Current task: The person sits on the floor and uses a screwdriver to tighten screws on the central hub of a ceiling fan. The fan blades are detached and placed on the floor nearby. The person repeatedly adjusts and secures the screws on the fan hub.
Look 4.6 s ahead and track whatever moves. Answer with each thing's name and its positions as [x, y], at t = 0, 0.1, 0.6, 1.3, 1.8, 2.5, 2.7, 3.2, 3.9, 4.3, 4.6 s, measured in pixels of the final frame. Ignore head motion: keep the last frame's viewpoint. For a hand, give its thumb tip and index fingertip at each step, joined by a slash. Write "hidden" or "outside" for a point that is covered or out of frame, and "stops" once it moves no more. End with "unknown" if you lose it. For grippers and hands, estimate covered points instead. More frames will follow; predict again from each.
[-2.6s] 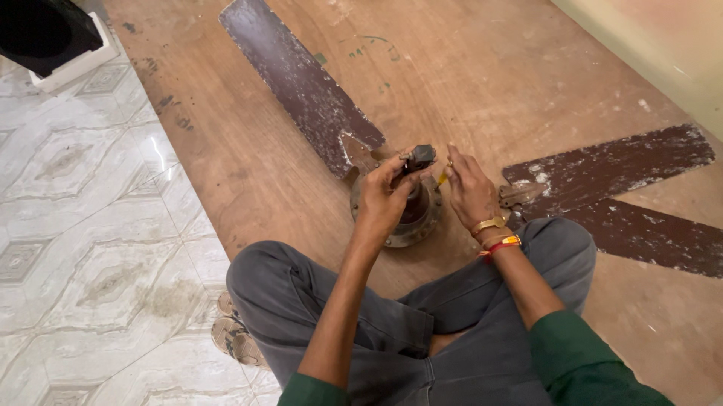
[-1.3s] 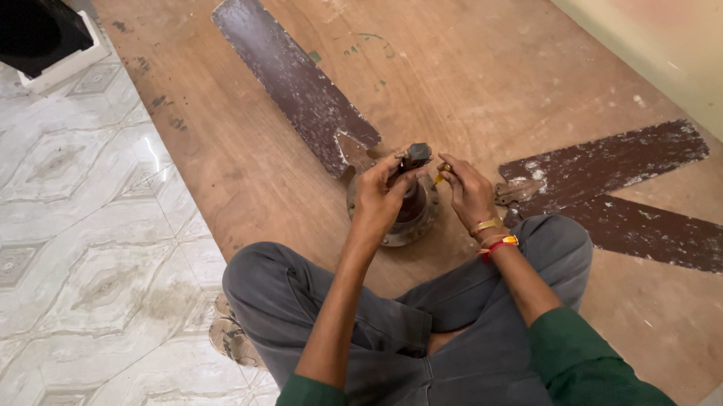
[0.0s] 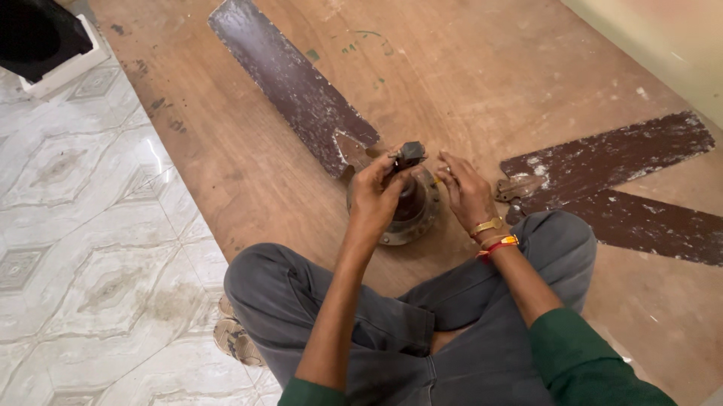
yellow screwdriver: [439, 177] [439, 177] [438, 174] [441, 175] [434, 177] [434, 174] [440, 171] [433, 178] [434, 178] [448, 188] [452, 192]
right hand: [441, 173]/[442, 153] [436, 177]/[436, 151] [435, 172]/[432, 150] [443, 171]/[445, 144] [435, 172]/[434, 151] [431, 173]/[431, 159] [433, 170]/[442, 161] [435, 177]/[432, 158] [437, 168]/[437, 156] [457, 185]/[456, 169] [461, 191]/[464, 182]

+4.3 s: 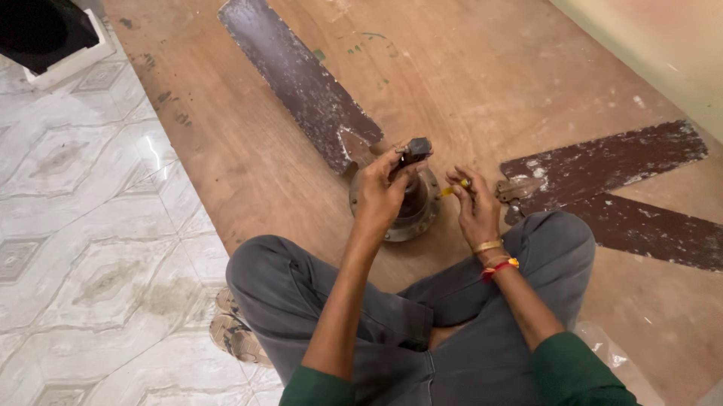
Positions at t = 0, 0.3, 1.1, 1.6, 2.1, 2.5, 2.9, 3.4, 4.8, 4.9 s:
ceiling fan hub with downrod and one blade: [407, 197] [408, 198] [408, 199] [407, 200] [408, 199] [409, 198] [409, 198] [410, 197] [417, 206] [422, 205]
yellow screwdriver: [451, 188] [454, 192] [454, 191] [441, 189] [447, 186] [443, 192] [446, 187] [444, 185] [457, 225] [460, 226]
left hand: [414, 169]/[415, 143] [413, 171]/[415, 143] [416, 169]/[416, 143] [417, 170]/[415, 146] [416, 170]/[416, 144] [416, 170]/[417, 144] [418, 168]/[418, 141] [416, 169]/[417, 141] [434, 178]/[435, 158] [438, 177]/[440, 155]
right hand: [459, 186]/[459, 170] [464, 191]/[467, 183] [441, 192]/[455, 173] [437, 183]/[440, 172] [440, 187]/[449, 169] [444, 186]/[443, 167] [450, 186]/[448, 174] [441, 184]/[448, 178] [451, 215]/[450, 224] [447, 216]/[447, 221]

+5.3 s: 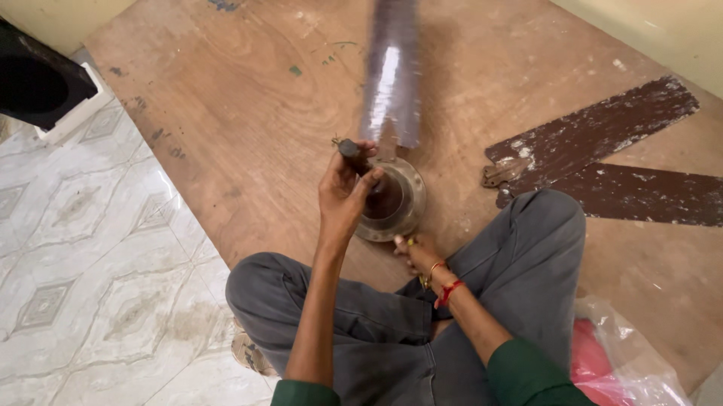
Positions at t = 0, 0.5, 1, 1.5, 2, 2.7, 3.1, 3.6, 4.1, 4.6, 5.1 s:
ceiling fan hub with downrod and one blade: [384, 197] [379, 198] [377, 188] [376, 187] [376, 187] [374, 187] [373, 188] [364, 191] [363, 194] [354, 189] [351, 187]
yellow screwdriver: [411, 242] [427, 270] [437, 178] [426, 181] [425, 182] [421, 183] [416, 183] [415, 185] [415, 182] [425, 178] [422, 189]
left hand: [378, 169]/[366, 142] [368, 149]/[362, 126] [376, 163]/[376, 126] [379, 165]/[376, 132] [377, 169]/[376, 134] [381, 174]/[379, 137] [381, 176]/[377, 139] [386, 182]/[387, 151] [381, 183]/[384, 152] [381, 184]/[382, 147] [383, 184]/[388, 145]
right hand: [398, 236]/[401, 247] [411, 244]/[402, 243] [447, 170]/[449, 164] [431, 176]/[435, 169] [427, 178]/[437, 172] [423, 179]/[431, 169] [424, 179]/[422, 170] [424, 181]/[423, 169] [421, 178]/[422, 162] [435, 159]/[421, 155] [447, 168]/[435, 181]

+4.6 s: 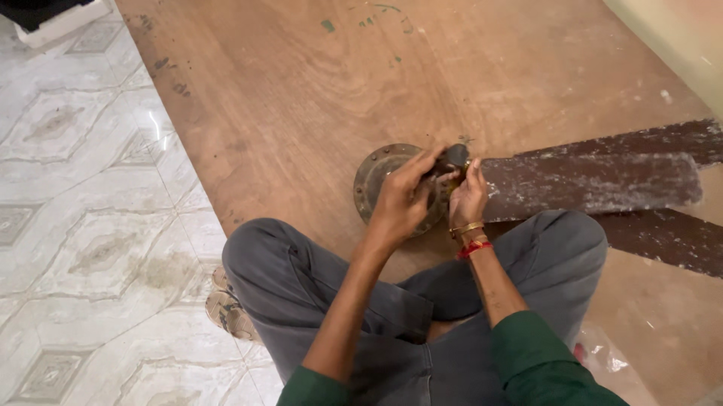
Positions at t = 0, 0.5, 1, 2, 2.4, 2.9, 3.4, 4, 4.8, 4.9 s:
yellow screwdriver: [461, 180] [455, 191] [460, 196] [454, 193] [457, 198] [455, 196] [458, 197] hidden hidden hidden
left hand: [427, 184]/[441, 145] [430, 184]/[449, 144] [433, 184]/[449, 145] [430, 187]/[450, 145] [429, 192]/[457, 151] [434, 186]/[456, 146] [432, 185]/[450, 145] [436, 184]/[458, 142] [443, 188]/[468, 147] [442, 185]/[465, 145]
right hand: [477, 163]/[462, 156] [487, 175]/[471, 186] [479, 183]/[470, 178] [469, 183]/[457, 187] [476, 182]/[469, 200] [474, 182]/[461, 187] [464, 190]/[466, 188] [456, 188]/[458, 184] [456, 209]/[460, 199] [464, 201]/[472, 195]

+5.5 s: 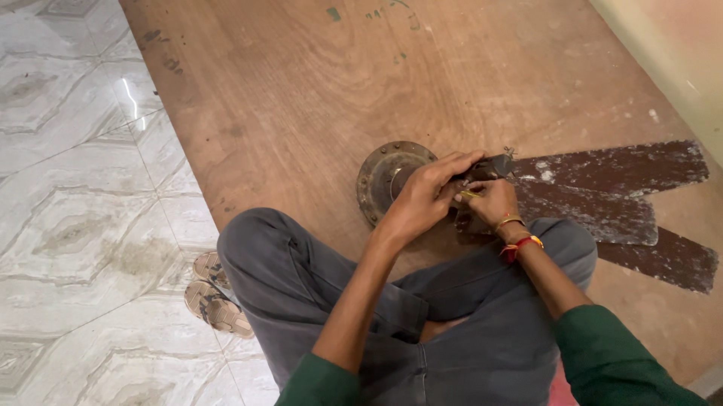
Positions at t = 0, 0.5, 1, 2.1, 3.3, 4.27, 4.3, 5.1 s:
right hand: [459, 197]/[469, 187] [454, 195]/[459, 172] [451, 192]/[452, 179] [450, 187]/[450, 178] [457, 193]/[454, 186] [455, 205]/[453, 196] [454, 205]/[453, 196] [455, 193]/[465, 196]

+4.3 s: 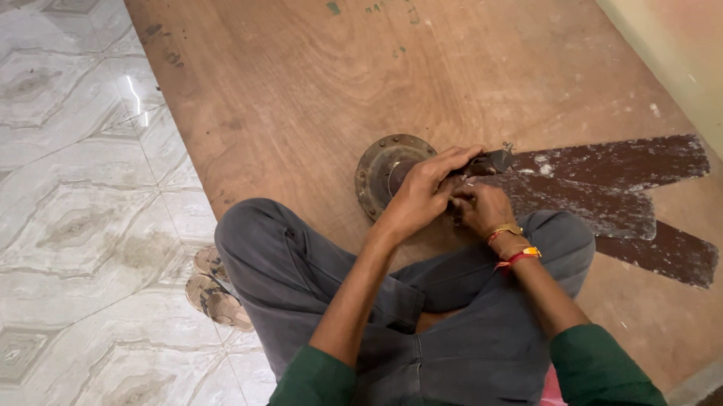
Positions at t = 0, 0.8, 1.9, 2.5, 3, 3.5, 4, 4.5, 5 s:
ceiling fan hub with downrod and one blade: [400, 178] [399, 178] [400, 180] [398, 180] [409, 185] [419, 187] [423, 187] [434, 188] [425, 189]
yellow screwdriver: [459, 200] hidden hidden hidden [470, 203] [477, 197] [482, 204] [484, 202] [475, 208]
left hand: [457, 182]/[481, 147] [448, 190]/[480, 147] [458, 194]/[494, 155] [454, 182]/[478, 147] [450, 186]/[474, 150] [457, 186]/[474, 152] [462, 185]/[477, 153] [470, 187]/[490, 155] [458, 186]/[486, 152]
right hand: [455, 202]/[454, 193] [456, 190]/[466, 193] [451, 201]/[451, 192] [450, 183]/[458, 180] [475, 201]/[481, 189] [488, 189]/[495, 174] [508, 195]/[493, 211] [509, 194]/[493, 205] [491, 197]/[481, 211]

